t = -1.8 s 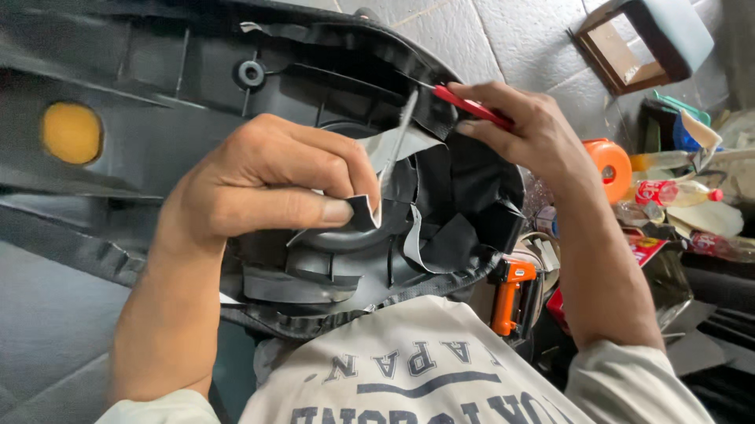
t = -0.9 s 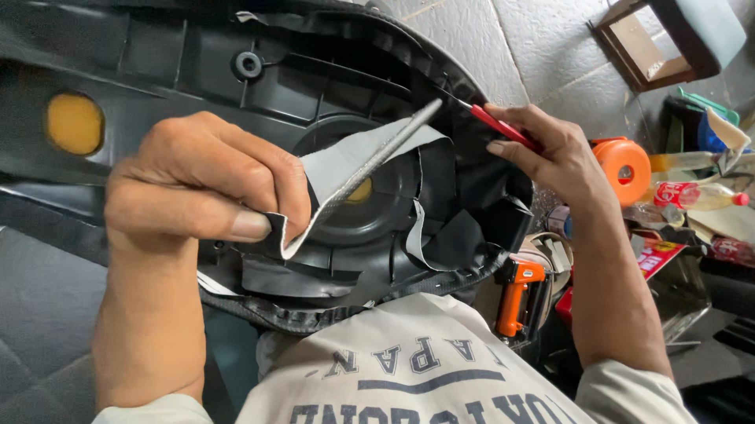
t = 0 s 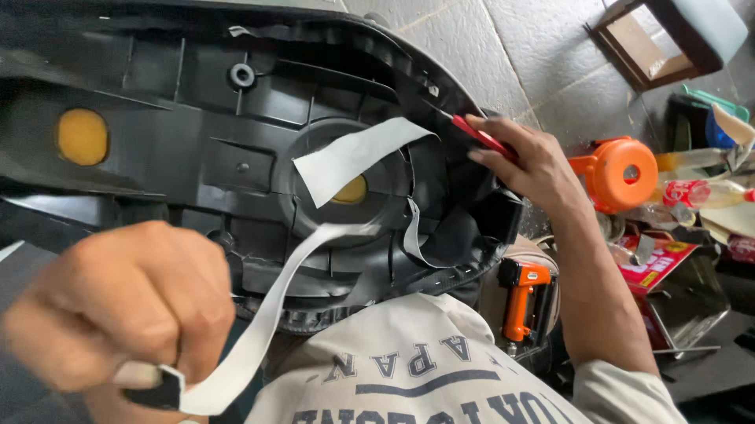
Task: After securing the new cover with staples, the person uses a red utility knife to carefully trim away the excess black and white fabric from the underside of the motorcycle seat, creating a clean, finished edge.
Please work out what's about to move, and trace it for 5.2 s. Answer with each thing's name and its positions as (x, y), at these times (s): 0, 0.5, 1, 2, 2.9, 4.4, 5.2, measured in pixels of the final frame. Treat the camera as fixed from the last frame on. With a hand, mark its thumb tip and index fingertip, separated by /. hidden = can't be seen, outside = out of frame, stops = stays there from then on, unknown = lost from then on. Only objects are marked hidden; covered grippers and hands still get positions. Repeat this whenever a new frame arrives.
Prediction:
black motorcycle seat: (242, 159) (216, 179) (227, 185) (234, 178) (263, 168) (314, 169) (354, 150)
red utility knife: (480, 134) (532, 111) (481, 121) (466, 109) (524, 161) (549, 197) (558, 190)
curled black and white fabric offcut: hidden (443, 143) (443, 131) (441, 125) (466, 134) (533, 189) (489, 114)
left hand: (176, 360)/(152, 359) (417, 124)/(413, 118) (429, 107)/(440, 113) (420, 111)/(408, 134) (450, 136)/(431, 150) (507, 195)/(497, 206) (517, 161)/(505, 173)
right hand: (475, 160)/(472, 126) (534, 153)/(541, 110) (483, 150)/(478, 112) (473, 140)/(456, 107) (519, 181)/(512, 145) (555, 221)/(539, 190) (574, 218)/(551, 188)

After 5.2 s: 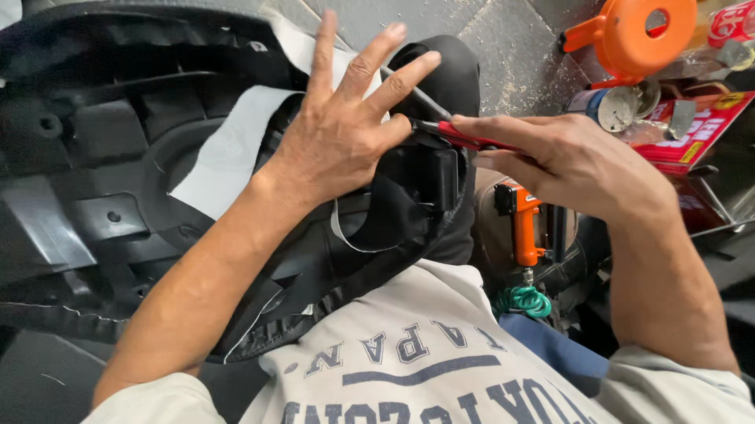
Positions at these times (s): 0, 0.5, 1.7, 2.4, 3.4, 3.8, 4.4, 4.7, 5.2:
black motorcycle seat: (153, 194) (147, 167) (141, 166) (209, 148) (304, 87) (322, 58) (306, 42) (248, 42) (172, 64)
red utility knife: (462, 135) (464, 129) (466, 124) (510, 131) (513, 156) (507, 157) (498, 179) (508, 198) (575, 217)
curled black and white fabric offcut: (336, 65) (408, 134) (308, 179) (356, 196) (376, 149) (387, 135) (405, 137) (401, 140) (380, 142)
left hand: (397, 115)/(392, 132) (413, 121)/(424, 136) (409, 130)/(391, 152) (467, 103)/(450, 108) (548, 89)/(533, 83) (574, 90)/(558, 93) (613, 119)/(601, 118) (614, 142)/(598, 134) (558, 161)/(541, 143)
right hand: (489, 169)/(457, 133) (484, 157)/(454, 125) (497, 154)/(463, 114) (521, 154)/(487, 124) (513, 180)/(511, 144) (511, 186)/(508, 154) (501, 213)/(503, 180) (507, 225)/(508, 195) (580, 218)/(593, 189)

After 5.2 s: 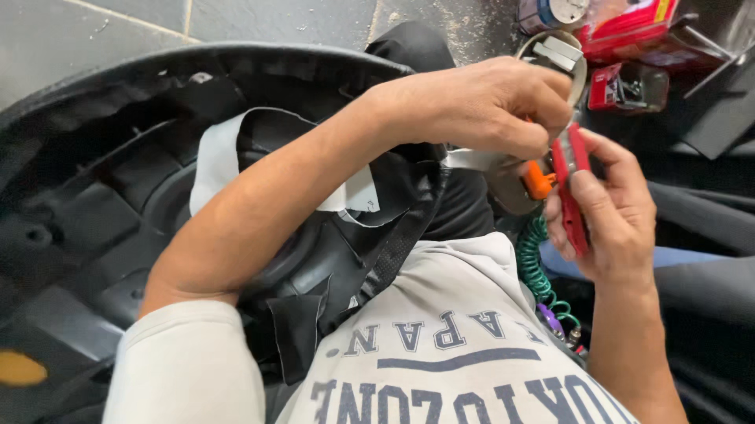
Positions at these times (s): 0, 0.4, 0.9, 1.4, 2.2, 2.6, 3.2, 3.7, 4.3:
black motorcycle seat: (142, 253) (151, 297) (166, 259) (193, 244) (162, 237) (155, 237) (152, 249) (140, 262) (142, 267)
red utility knife: (571, 183) (565, 130) (515, 180) (531, 215) (486, 222) (471, 231) (466, 244) (458, 243) (447, 236)
left hand: (532, 156)/(508, 146) (429, 197)/(424, 174) (483, 170)/(479, 158) (483, 145)/(522, 149) (488, 151)/(506, 152) (486, 176)/(499, 181) (477, 189)/(493, 189) (462, 184)/(475, 184) (456, 170)/(469, 171)
right hand: (576, 185)/(577, 146) (583, 176)/(576, 123) (533, 189)/(523, 147) (543, 230)/(527, 176) (488, 227)/(477, 186) (469, 230)/(467, 188) (465, 250)/(456, 209) (450, 245)/(441, 208) (444, 237)/(437, 204)

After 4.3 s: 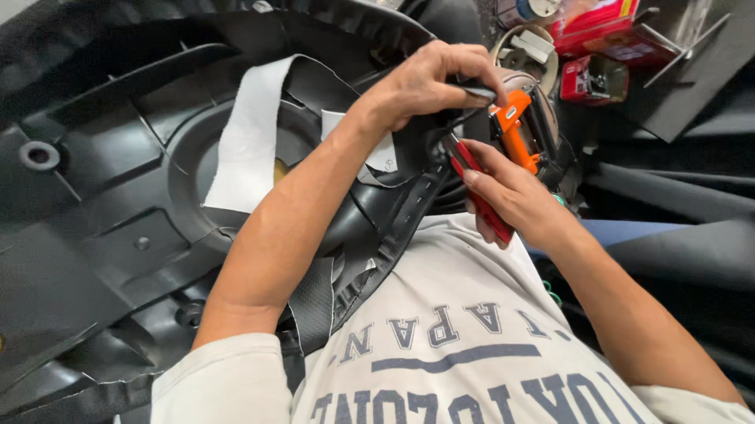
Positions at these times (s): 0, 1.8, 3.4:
black motorcycle seat: (147, 218) (179, 237) (179, 237)
red utility knife: (474, 183) (552, 125) outside
wide black and white fabric strip: (248, 135) (232, 157) hidden
left hand: (494, 106)/(508, 105) (257, 97)/(245, 46) (311, 152)/(299, 156)
right hand: (475, 180)/(461, 154) (563, 149)/(522, 86) (502, 8)/outside

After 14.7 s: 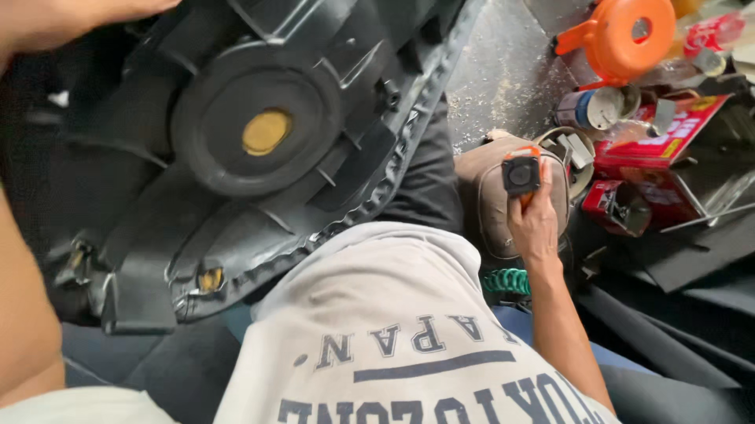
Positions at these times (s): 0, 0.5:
orange pneumatic staple gun: (521, 179) (536, 194)

